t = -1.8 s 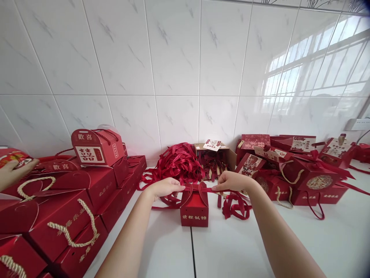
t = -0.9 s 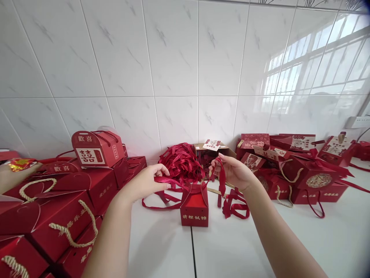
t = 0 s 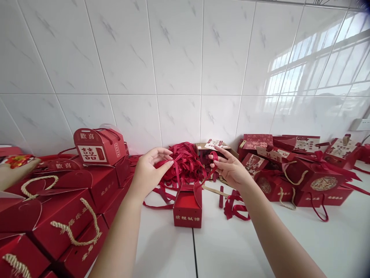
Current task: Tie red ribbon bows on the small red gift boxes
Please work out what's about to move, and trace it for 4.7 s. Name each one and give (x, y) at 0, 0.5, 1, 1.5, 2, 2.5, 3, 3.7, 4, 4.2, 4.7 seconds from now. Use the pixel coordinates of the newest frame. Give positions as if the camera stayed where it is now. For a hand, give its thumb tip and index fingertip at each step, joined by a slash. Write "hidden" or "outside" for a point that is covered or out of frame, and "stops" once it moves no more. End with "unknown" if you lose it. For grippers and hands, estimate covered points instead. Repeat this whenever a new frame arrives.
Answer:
small red gift box with gold lettering: (188, 210) (195, 216) (192, 217) (196, 217) (206, 229) (201, 228) (199, 228) (199, 229) (199, 229) (199, 235) (201, 229)
red satin ribbon: (212, 164) (176, 151) (195, 161) (211, 174) (202, 174) (222, 161) (215, 154) (196, 174) (193, 173) (199, 170) (200, 214)
left hand: (174, 160)/(172, 155) (184, 157)/(178, 151) (196, 162)/(195, 160) (206, 171)/(208, 172) (198, 164)/(198, 164) (184, 154)/(182, 153) (191, 157)/(188, 167) (193, 166)/(195, 163) (194, 163)/(199, 161) (189, 163)/(192, 159) (146, 227)/(152, 229)
right hand: (215, 161)/(215, 148) (212, 160)/(208, 157) (191, 180)/(189, 176) (203, 170)/(200, 167) (217, 165)/(212, 154) (223, 156)/(221, 151) (216, 157)/(213, 157) (204, 173)/(196, 173) (204, 176)/(193, 173) (214, 164)/(215, 176) (256, 213)/(258, 217)

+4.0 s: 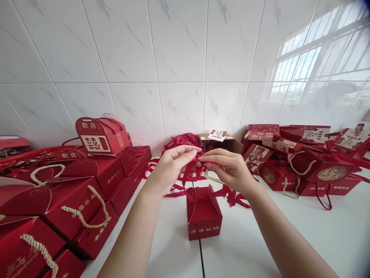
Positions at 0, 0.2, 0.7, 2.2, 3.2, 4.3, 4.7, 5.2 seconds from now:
small red gift box with gold lettering: (203, 216) (204, 222) (204, 216) (218, 262) outside outside outside outside
red satin ribbon: (197, 162) (203, 159) (203, 201) (214, 240) (213, 235) (221, 249) (219, 251) (215, 251)
left hand: (198, 152)/(203, 151) (193, 152)/(196, 148) (151, 214)/(157, 215) (186, 233)/(176, 250) (209, 252)/(222, 253) (214, 267)/(216, 268) (210, 271)/(213, 268) (206, 250)/(188, 265)
right hand: (209, 165)/(197, 162) (219, 153)/(219, 165) (258, 201)/(261, 206) (242, 243)/(261, 249) (222, 251)/(226, 256) (229, 268)/(224, 260) (230, 261)/(232, 262) (244, 257)/(254, 268)

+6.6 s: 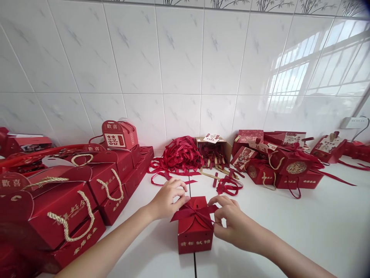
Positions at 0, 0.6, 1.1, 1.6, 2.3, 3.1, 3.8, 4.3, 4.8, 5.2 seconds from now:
small red gift box with gold lettering: (195, 229) (195, 219) (195, 217) (283, 202) (304, 195) stops
red satin ribbon: (194, 212) (196, 205) (194, 204) (284, 185) (307, 181) stops
red satin ribbon: (230, 186) (230, 186) (230, 186) (230, 186) (230, 186) (230, 186) (206, 194) (173, 224) (168, 242) (168, 244)
left hand: (190, 197)/(182, 205) (191, 190)/(186, 193) (181, 189)/(180, 188) (175, 190)/(172, 187) (189, 208)/(187, 191) (174, 197)/(172, 175) (165, 189)/(163, 186) (174, 187)/(174, 187) (192, 201)/(192, 198) (187, 202)/(188, 203)
right hand: (217, 228)/(223, 233) (216, 200)/(224, 210) (201, 234)/(193, 193) (268, 186)/(275, 176) (206, 203)/(204, 193) (220, 191)/(216, 192) (212, 197)/(209, 199) (181, 242)/(180, 240) (185, 184)/(179, 179) (174, 175)/(176, 176)

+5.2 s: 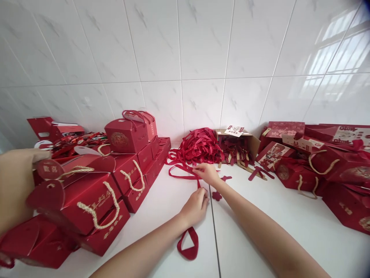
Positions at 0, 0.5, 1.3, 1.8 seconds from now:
red satin ribbon: (188, 239) (194, 215) (189, 208) (189, 208)
long looped red ribbon: (183, 172) (183, 172) (183, 169) (167, 167)
red flower-tipped paper strip: (217, 193) (217, 193) (225, 185) (250, 178)
gold paper strip: (227, 174) (227, 174) (227, 170) (238, 162)
left hand: (207, 198)/(208, 200) (212, 180)/(210, 181) (200, 175)/(200, 167) (181, 166)/(178, 162)
right hand: (193, 167)/(194, 169) (253, 146)/(252, 143) (220, 178)/(220, 178) (243, 169)/(244, 171)

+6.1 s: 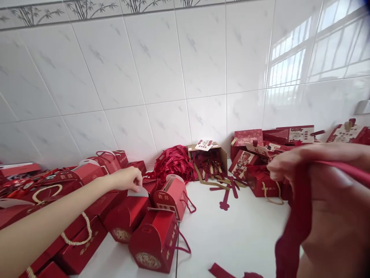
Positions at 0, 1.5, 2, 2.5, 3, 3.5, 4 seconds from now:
red satin ribbon: hidden hidden hidden (312, 220) (266, 251) outside (159, 243)
dark red gift box with red cord handles: (155, 241) (155, 241) (155, 241) (155, 241) (159, 239) outside outside
red gift box with gold rope handles: hidden hidden (61, 227) (199, 221) (200, 239) stops
red gift box with gold rope handles: hidden (68, 221) (147, 168) (212, 192) (204, 197) stops

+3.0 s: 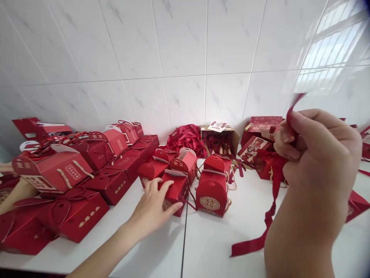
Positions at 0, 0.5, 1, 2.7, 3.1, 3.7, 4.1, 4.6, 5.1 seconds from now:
red satin ribbon: (274, 193) (218, 218) (177, 191) (170, 216) (181, 210) (176, 236) (168, 235) (186, 213) (178, 218)
dark red gift box with red cord handles: (173, 192) (162, 212) (156, 219) (148, 217) (155, 217) (158, 222) (157, 223) (162, 221) (161, 228)
left hand: (180, 200)/(173, 184) (150, 226)/(160, 203) (163, 204)/(160, 206) (144, 193)/(145, 189) (138, 206)/(137, 201) (143, 214)/(145, 201) (131, 208)/(131, 221) (141, 220)/(137, 230) (138, 231)/(135, 239)
right hand: (289, 120)/(289, 130) (189, 163)/(197, 173) (181, 188)/(186, 195) (162, 176)/(164, 184) (176, 173)/(184, 185) (154, 204)/(157, 214) (154, 198)/(156, 196) (156, 276)/(169, 264) (158, 267)/(159, 262)

